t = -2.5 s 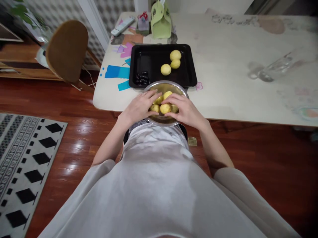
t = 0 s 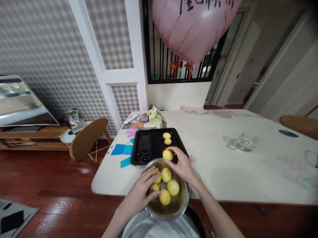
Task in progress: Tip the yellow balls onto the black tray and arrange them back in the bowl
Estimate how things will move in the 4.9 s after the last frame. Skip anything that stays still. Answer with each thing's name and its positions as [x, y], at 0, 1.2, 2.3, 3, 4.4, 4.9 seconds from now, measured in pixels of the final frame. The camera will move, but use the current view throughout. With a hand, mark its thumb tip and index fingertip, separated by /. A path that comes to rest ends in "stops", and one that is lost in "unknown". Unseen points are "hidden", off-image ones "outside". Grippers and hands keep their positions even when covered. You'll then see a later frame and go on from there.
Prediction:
yellow ball: [168, 155] [162, 181] [160, 183] stops
left hand: [157, 191]/[162, 175] [154, 190]/[157, 172] [154, 189]/[158, 172] [161, 189]/[165, 180] [169, 146]/[171, 140] [166, 147]/[169, 142]
right hand: [167, 159]/[166, 150] [163, 188]/[159, 178] [164, 188]/[156, 179] [172, 188]/[169, 178] unknown

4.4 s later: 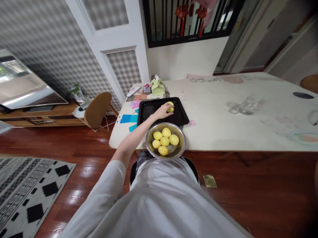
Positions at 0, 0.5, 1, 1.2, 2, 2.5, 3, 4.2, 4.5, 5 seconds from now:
yellow ball: [170, 110] [170, 110] [171, 113] [171, 124] [173, 149] stops
yellow ball: [170, 104] [170, 104] [170, 104] [170, 104] [170, 104] [170, 104] [170, 104] [173, 123] [171, 136] [169, 134]
left hand: [172, 114]/[174, 108] [170, 115]/[173, 110] [172, 117]/[175, 110] [172, 127]/[176, 119] [167, 152]/[171, 141] [164, 152]/[169, 139] [165, 152]/[169, 138] [165, 152]/[169, 138] [165, 151]/[167, 138] [165, 151]/[165, 132]

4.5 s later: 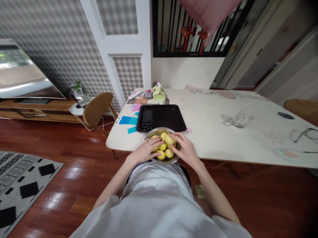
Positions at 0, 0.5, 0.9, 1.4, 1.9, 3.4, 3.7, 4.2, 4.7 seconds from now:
small bunch of dark grapes: hidden hidden hidden hidden [146, 126] [158, 142] stops
left hand: [162, 155]/[165, 142] [162, 155]/[164, 137] [147, 135]/[153, 129] [145, 127]/[147, 126] [144, 126]/[146, 127] [155, 146]/[156, 147] [146, 133]/[149, 133] [146, 126]/[150, 122] [146, 126]/[150, 125]
right hand: [172, 144]/[168, 136] [172, 144]/[168, 136] [176, 141]/[172, 137] [177, 141]/[173, 138] stops

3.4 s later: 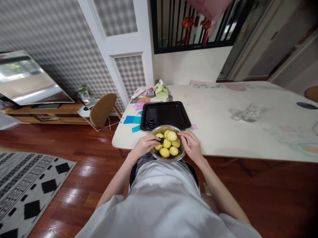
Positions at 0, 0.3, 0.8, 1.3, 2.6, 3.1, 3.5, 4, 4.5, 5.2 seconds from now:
small bunch of dark grapes: hidden hidden hidden [150, 123] [169, 148] stops
left hand: [158, 144]/[160, 146] [149, 131]/[153, 132] [149, 124]/[154, 121] [150, 125]/[153, 124] [168, 150]/[173, 150] [170, 152]/[174, 145] [166, 147]/[169, 140] [145, 124]/[149, 121] [134, 170]/[134, 173] [136, 175]/[139, 175]
right hand: [182, 137]/[177, 136] [182, 138]/[176, 136] [182, 138]/[177, 136] [183, 138]/[178, 136] [185, 137]/[179, 135] [185, 137]/[179, 135] [185, 137]/[179, 135] [184, 137]/[178, 136] [183, 131]/[178, 131] [151, 125]/[150, 123]

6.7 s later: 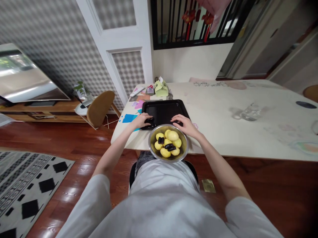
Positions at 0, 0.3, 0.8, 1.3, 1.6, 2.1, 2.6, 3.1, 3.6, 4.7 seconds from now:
small bunch of dark grapes: [150, 121] [151, 121] [150, 121] [150, 121] [151, 120] [163, 134] [163, 138] stops
left hand: [150, 124]/[153, 119] [149, 122]/[154, 120] [150, 123]/[153, 122] [151, 123]/[152, 122] [151, 122]/[153, 121] [162, 136]/[162, 133] [164, 140]/[165, 136] [166, 140]/[165, 136] [164, 139]/[163, 135] [145, 122]/[150, 121]
right hand: [173, 124]/[170, 123] [184, 131]/[180, 131] [189, 133]/[184, 133] stops

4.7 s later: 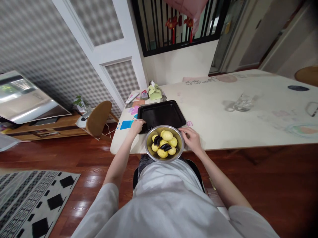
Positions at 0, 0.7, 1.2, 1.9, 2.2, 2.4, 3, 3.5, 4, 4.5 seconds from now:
dark grape: [145, 124] [148, 127] [161, 142] [164, 142] stops
left hand: [142, 126]/[146, 125] [150, 128]/[153, 126] [163, 144]/[167, 140] [163, 145]/[165, 143] [157, 144]/[158, 143] [155, 150]/[156, 151] [155, 153]/[157, 154] [155, 149]/[156, 150] [158, 146]/[158, 145] [159, 148]/[158, 147]
right hand: [183, 132]/[178, 131] [182, 131]/[177, 130] [182, 131]/[177, 130] [182, 131]/[177, 131] [183, 131]/[178, 131] [183, 131]/[178, 131] [183, 131]/[178, 131] [183, 131]/[178, 131] [173, 147]/[175, 149] [171, 155]/[174, 155]

